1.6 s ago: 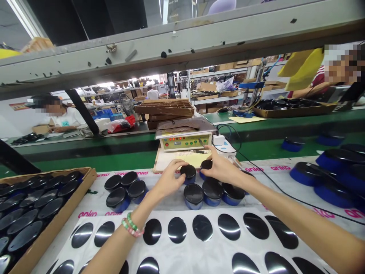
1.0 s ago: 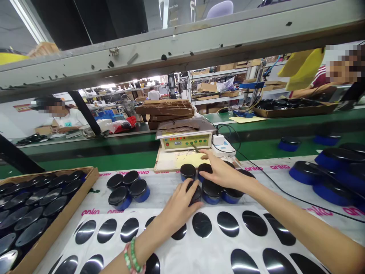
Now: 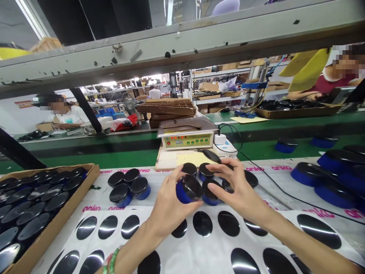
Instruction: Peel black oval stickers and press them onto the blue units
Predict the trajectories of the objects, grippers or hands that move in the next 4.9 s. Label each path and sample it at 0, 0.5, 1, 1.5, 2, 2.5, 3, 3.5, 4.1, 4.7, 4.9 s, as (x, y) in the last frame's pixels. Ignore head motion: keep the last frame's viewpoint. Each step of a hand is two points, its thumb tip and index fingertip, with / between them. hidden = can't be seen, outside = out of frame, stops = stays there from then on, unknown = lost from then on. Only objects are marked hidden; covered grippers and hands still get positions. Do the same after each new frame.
blue unit with black top: (189, 190) (199, 199) (160, 186) stops
blue unit with black top: (211, 192) (211, 192) (211, 192) (236, 188) (235, 187) (216, 201) (203, 260) (202, 261) (201, 258) (201, 257) (203, 260)
blue unit with black top: (229, 185) (229, 185) (233, 189) (264, 187) (212, 191) stops
black oval sticker: (212, 156) (198, 162) (241, 162) (270, 168) (272, 152) (224, 173) (212, 235) (197, 254) (198, 253) (199, 252) (203, 258)
left hand: (198, 200)/(182, 165) (198, 204)/(198, 172) (171, 187)/(171, 171) (245, 202)/(235, 177) (240, 202)/(228, 164) (221, 213)/(211, 179) outside/(197, 233) outside/(198, 235) outside/(197, 234) outside/(196, 225) outside/(213, 237)
right hand: (209, 186)/(216, 165) (195, 189)/(206, 169) (238, 186)/(247, 168) (259, 189)/(272, 176) (255, 179)/(269, 166) (219, 198)/(231, 179) (224, 220)/(234, 235) (210, 241)/(219, 260) (207, 240)/(217, 257) (206, 244)/(219, 260) (230, 200)/(244, 199)

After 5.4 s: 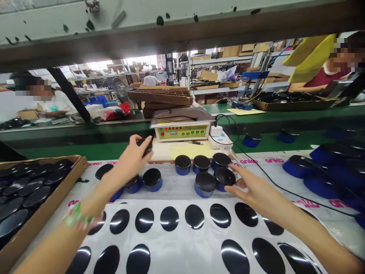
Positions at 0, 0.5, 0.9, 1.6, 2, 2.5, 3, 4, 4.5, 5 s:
blue unit with black top: (152, 180) (154, 180) (191, 245) (193, 242) (186, 241) (190, 241) (187, 239) (150, 157) (132, 143) (132, 143)
blue unit with black top: (145, 145) (116, 145) stops
blue unit with black top: (224, 179) (224, 179) (224, 179) (224, 179) (224, 179) (224, 179) (224, 179) (220, 182) (225, 181) (222, 197)
black oval sticker: (145, 142) (115, 142) stops
black oval sticker: (234, 256) (234, 256) (231, 260) (214, 249) (200, 241) (189, 237) (186, 236) (149, 155) (131, 141) (131, 141)
left hand: (153, 154)/(151, 141) (157, 178)/(156, 165) (193, 263)/(195, 227) (204, 267)/(186, 218) (206, 268)/(185, 216) (206, 270)/(187, 220) (206, 268)/(187, 219) (159, 165)/(157, 150) (173, 157)/(174, 151) (228, 217)/(221, 173)
right hand: (226, 183)/(227, 166) (226, 253)/(211, 249) (253, 264)/(214, 249) unknown

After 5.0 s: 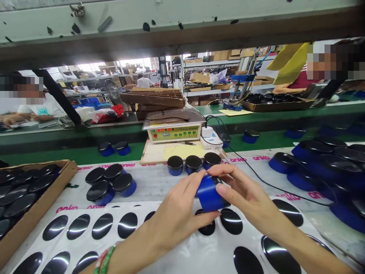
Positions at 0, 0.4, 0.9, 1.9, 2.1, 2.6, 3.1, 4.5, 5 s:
blue unit with black top: (175, 165) (175, 165) (175, 165) (175, 165) (175, 165) (176, 165) (172, 163) (192, 239) (195, 241)
blue unit with black top: (210, 193) (193, 200) (134, 168) stops
blue unit with black top: hidden hidden (248, 135) (242, 136) (251, 150) (262, 160) stops
black oval sticker: (248, 262) (248, 262) (248, 262) (248, 262) (248, 262) (248, 262) hidden hidden (251, 270)
left hand: (216, 212)/(208, 170) (191, 211)/(191, 180) (138, 169)/(130, 161) (198, 194)/(206, 175) (199, 195)/(206, 175) (179, 170)/(176, 153) (180, 173)/(165, 146) (199, 250)/(184, 215) (199, 252)/(186, 215)
right hand: (217, 183)/(212, 176) (193, 189)/(191, 182) (222, 139)/(222, 134) (235, 138)/(235, 135) (243, 148)/(243, 146) (191, 164)/(189, 156) (183, 162)/(181, 158) unknown

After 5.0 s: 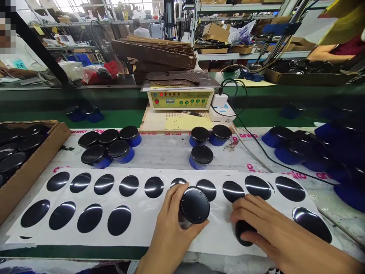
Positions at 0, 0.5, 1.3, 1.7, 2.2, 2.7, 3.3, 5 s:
blue unit with black top: (194, 206) (194, 207) (195, 207) (194, 207) (195, 206) (198, 212) hidden (109, 117)
blue unit with black top: (220, 135) (220, 135) (220, 135) (220, 135) (220, 135) (220, 135) (227, 142) (199, 208)
black oval sticker: (245, 232) (227, 222) (196, 205) (196, 206) (197, 205) (199, 211) hidden (98, 110)
black oval sticker: (233, 191) (233, 191) (233, 191) (233, 191) (233, 191) (233, 191) (233, 191) (232, 208)
left hand: (197, 215)/(188, 185) (199, 219)/(184, 181) (202, 221)/(187, 184) (203, 218)/(187, 183) (202, 218)/(186, 184) (199, 227)/(213, 206) unknown

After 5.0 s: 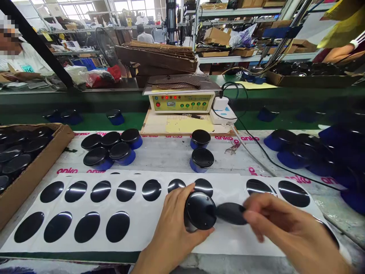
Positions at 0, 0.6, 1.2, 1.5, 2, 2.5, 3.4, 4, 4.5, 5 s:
blue unit with black top: (200, 212) (198, 209) (196, 208) (196, 208) (197, 208) (193, 209) (96, 113) stops
blue unit with black top: (132, 139) (132, 139) (132, 139) (132, 139) (132, 139) (132, 139) (159, 162) (174, 204) (182, 211) (185, 210)
black oval sticker: (232, 213) (199, 207) (199, 207) (199, 207) (200, 207) (194, 207) (94, 109) stops
black oval sticker: (203, 186) (203, 186) (203, 186) (203, 186) (203, 186) (203, 186) (203, 186) (211, 193) (189, 206) (181, 208)
left hand: (204, 226)/(194, 185) (206, 223)/(192, 182) (205, 222)/(192, 182) (205, 221)/(190, 181) (204, 220)/(198, 185) (190, 208)/(206, 186) (164, 170)/(162, 141) (182, 213)/(168, 187) (192, 228)/(179, 190) (192, 226)/(179, 189)
right hand: (240, 210)/(246, 219) (211, 197)/(216, 209) (209, 198)/(215, 208) (209, 197)/(215, 207) (208, 198)/(216, 210) (232, 194)/(232, 193) (212, 195)/(194, 198) (219, 204)/(210, 213) (205, 197)/(211, 211) (195, 197)/(201, 212)

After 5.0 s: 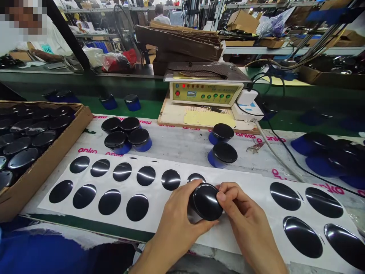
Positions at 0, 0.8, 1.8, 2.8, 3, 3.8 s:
blue unit with black top: (221, 133) (221, 133) (225, 129) (164, 175) (169, 177) (163, 123)
blue unit with black top: (222, 155) (222, 155) (222, 155) (222, 155) (219, 153) (207, 152)
blue unit with black top: (205, 202) (203, 201) (152, 99) (136, 95) stops
black oval sticker: (208, 201) (206, 200) (152, 96) (135, 91) stops
left hand: (210, 219)/(200, 181) (212, 215)/(198, 178) (160, 105)/(157, 95) (170, 179)/(153, 161) (178, 183)/(163, 164) (207, 162)/(215, 128)
right hand: (219, 191)/(224, 207) (214, 191)/(223, 205) (220, 133)/(213, 125) (205, 185)/(193, 189) (217, 165)/(203, 154) (231, 147)/(220, 141)

